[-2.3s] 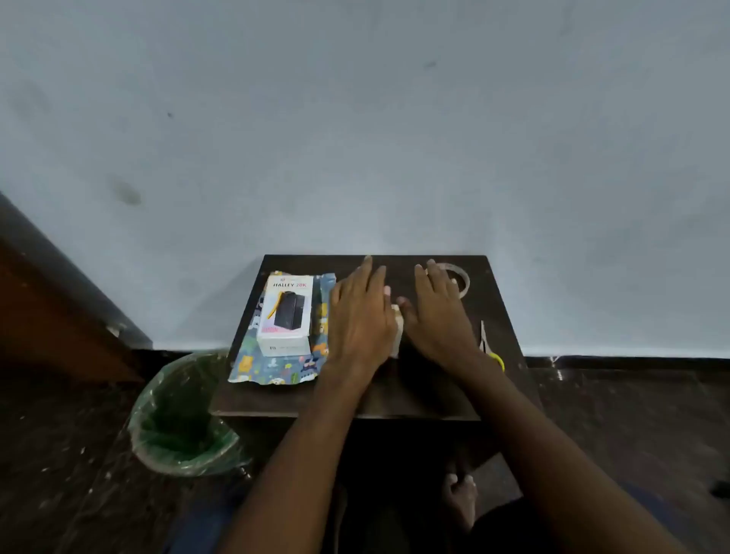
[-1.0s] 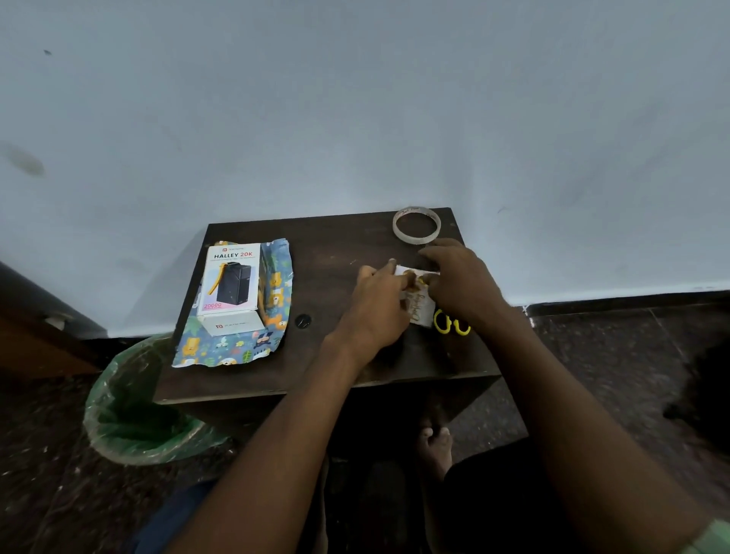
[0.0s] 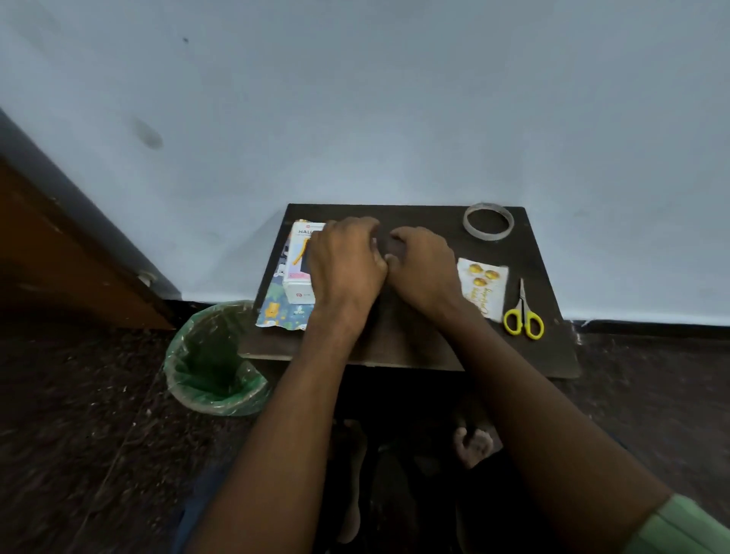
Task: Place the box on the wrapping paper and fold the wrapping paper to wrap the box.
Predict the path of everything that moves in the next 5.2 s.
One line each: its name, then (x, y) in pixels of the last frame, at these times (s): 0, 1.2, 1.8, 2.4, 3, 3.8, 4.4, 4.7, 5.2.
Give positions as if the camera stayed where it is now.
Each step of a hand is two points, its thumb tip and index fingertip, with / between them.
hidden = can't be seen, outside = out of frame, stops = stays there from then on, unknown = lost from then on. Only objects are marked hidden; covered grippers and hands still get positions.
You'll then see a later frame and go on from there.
white power bank box: (303, 260) (385, 262) (386, 250) (346, 231) (333, 220) (315, 227) (302, 245) (300, 243) (337, 242)
blue patterned wrapping paper: (285, 297) (387, 298) (405, 282) (385, 267) (379, 269) (363, 270) (365, 275) (359, 275) (352, 282)
left hand: (371, 241)/(373, 226) (370, 236)/(355, 274) (418, 264)/(362, 243) (338, 213)/(352, 227) (326, 203)/(340, 214) (301, 216)/(306, 233) (291, 227)/(304, 247) (290, 229)/(296, 256) (356, 247)/(313, 234)
right hand: (390, 259)/(392, 243) (417, 250)/(420, 221) (424, 258)/(423, 250) (414, 248)/(415, 259) (383, 207)/(371, 205) (325, 301)/(336, 255) (320, 275)/(326, 244) (340, 266)/(347, 236) (372, 222)/(358, 235)

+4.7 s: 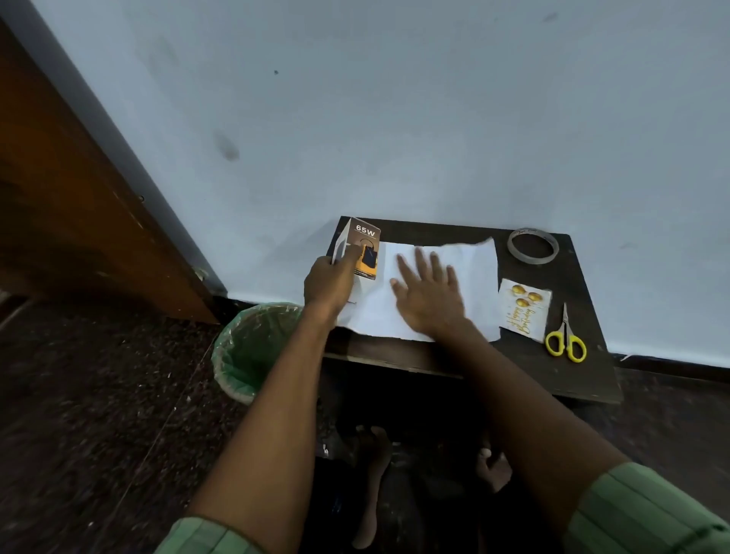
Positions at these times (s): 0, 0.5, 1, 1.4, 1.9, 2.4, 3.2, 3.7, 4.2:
white power bank box: (360, 256) (397, 257) (421, 270) (426, 259) (414, 268) (414, 279) (414, 280) (422, 275) (426, 280)
blue patterned wrapping paper: (413, 290) (410, 296) (410, 296) (410, 296) (410, 296) (410, 296) (407, 290) (432, 289) (433, 292)
left hand: (359, 242)/(356, 267) (416, 264)/(375, 248) (398, 252)/(410, 264) (401, 263)/(409, 273) (404, 244)/(410, 257) (408, 255)/(405, 280) (359, 283)/(356, 260) (406, 266)/(411, 238) (401, 275)/(412, 244)
right hand: (395, 280)/(402, 253) (432, 242)/(416, 253) (432, 249)/(425, 252) (449, 246)/(438, 248) (432, 258)/(444, 246) (439, 259)/(439, 251) (410, 274)/(421, 249) (411, 270)/(419, 249) (425, 264)/(430, 241)

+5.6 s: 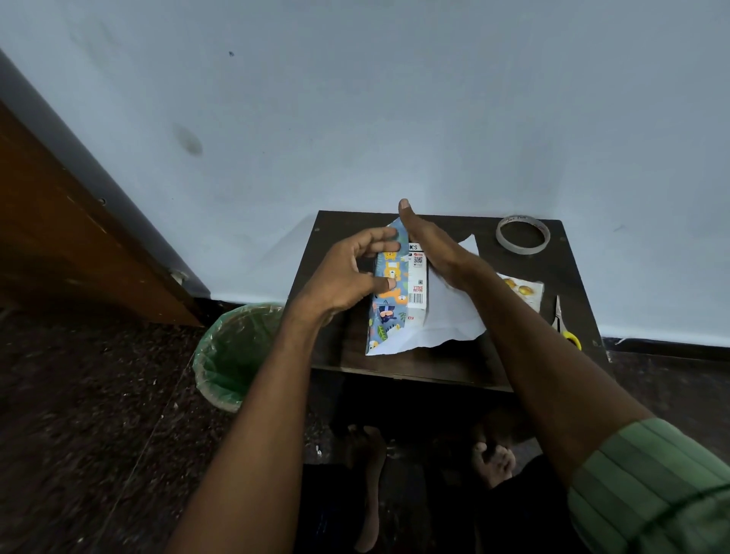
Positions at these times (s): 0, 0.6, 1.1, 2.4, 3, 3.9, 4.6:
white power bank box: (415, 282) (416, 280) (416, 287) hidden (425, 295) hidden hidden
left hand: (389, 286)/(389, 237) (392, 282)/(395, 240) (397, 283)/(441, 277) (401, 279)/(418, 224) (400, 280)/(423, 264) (411, 278)/(406, 263) (393, 282)/(402, 268)
right hand: (401, 203)/(385, 243) (414, 261)/(423, 257) (456, 293)/(476, 260) (426, 299)/(423, 254) (423, 318)/(467, 266) (435, 307)/(427, 284) (397, 328)/(410, 288)

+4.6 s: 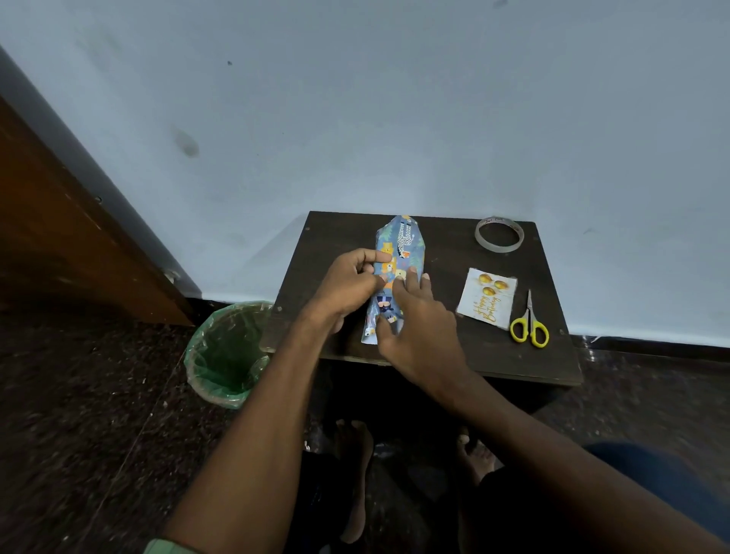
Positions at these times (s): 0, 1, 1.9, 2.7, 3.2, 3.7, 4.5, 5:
blue patterned wrapping paper: (395, 278) (398, 282) (397, 281) (404, 283) (410, 275) (408, 277) (398, 278) (391, 275)
birthday card with gold balloons: (487, 298) (487, 298) (487, 298) (487, 298) (487, 298) (502, 282) (474, 268) (474, 268)
left hand: (378, 276)/(387, 263) (381, 272)/(386, 266) (373, 269)/(400, 260) (403, 293)/(392, 263) (420, 283)/(396, 253) (408, 284)/(393, 253) (408, 276)/(389, 258) (396, 262)/(397, 242)
right hand: (381, 317)/(394, 281) (425, 279)/(417, 263) (392, 288)/(393, 259) (419, 307)/(399, 261) (430, 278)/(438, 249) (469, 289)/(471, 280) (469, 246)/(475, 242) (410, 290)/(405, 279)

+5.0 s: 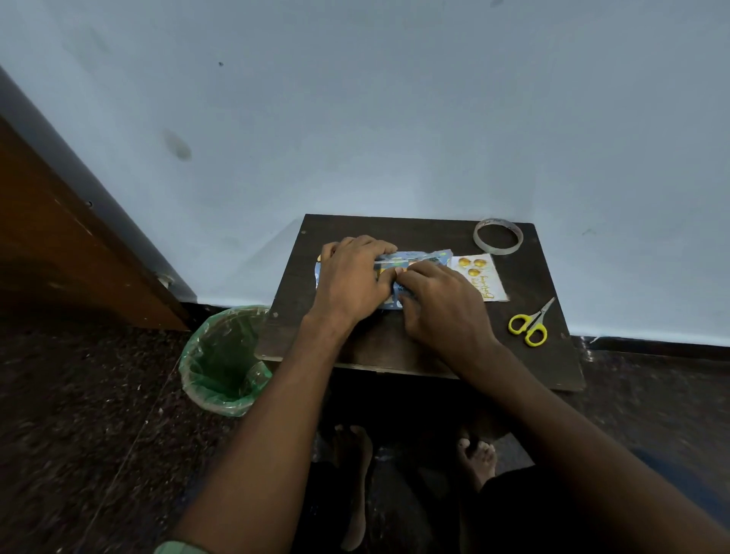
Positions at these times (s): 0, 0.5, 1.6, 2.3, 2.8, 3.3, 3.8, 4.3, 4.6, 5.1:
blue patterned wrapping paper: (388, 280) (388, 279) (397, 279) (387, 280) (389, 282) (386, 279) (385, 281) (387, 279) (397, 251) (400, 258)
left hand: (393, 266)/(393, 246) (390, 260)/(389, 260) (389, 254)/(384, 257) (375, 258)/(380, 260) (371, 260)/(383, 265) (374, 265)/(390, 260) (383, 272)/(393, 249) (386, 297)/(385, 267) (384, 278)/(380, 244) (389, 283)/(382, 248)
right hand: (408, 296)/(402, 284) (398, 317)/(410, 276) (442, 258)/(444, 252) (407, 296)/(398, 282) (403, 294)/(399, 293) (404, 293)/(398, 284) (389, 289)/(395, 287) (400, 296)/(397, 278) (382, 283)/(386, 304) (392, 273)/(389, 273)

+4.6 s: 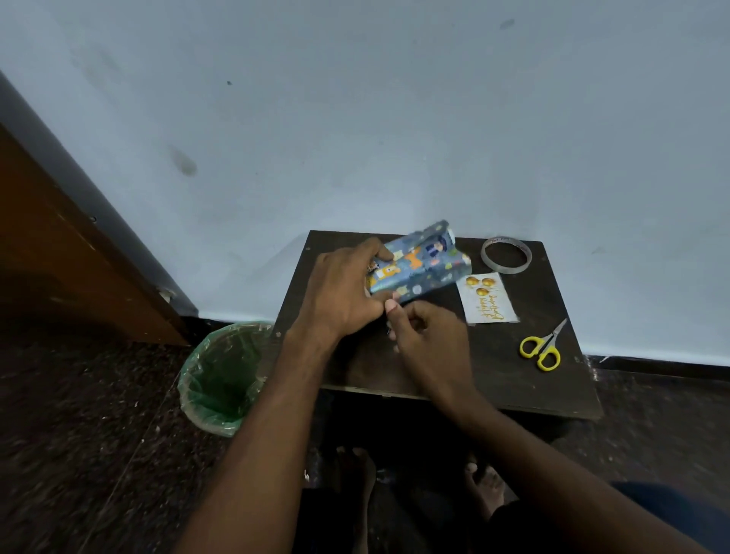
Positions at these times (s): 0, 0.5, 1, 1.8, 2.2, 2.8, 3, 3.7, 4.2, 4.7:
blue patterned wrapping paper: (405, 271) (408, 277) (408, 286) (393, 295) (390, 298) (393, 297) stops
left hand: (391, 298)/(387, 263) (396, 303)/(389, 266) (389, 319)/(387, 271) (391, 322)/(398, 266) (386, 318)/(388, 265) (381, 294)/(393, 265) (384, 287)/(394, 275) (377, 290)/(393, 288) (387, 278)/(391, 282) (384, 291)/(401, 264)
right hand: (390, 304)/(394, 326) (400, 293)/(396, 292) (474, 253)/(424, 266) (403, 317)/(398, 311) (406, 323)/(397, 317) (404, 316)/(391, 300) (406, 315)/(396, 307) (407, 310)/(394, 309) (395, 302)/(393, 304) (402, 302)/(395, 276)

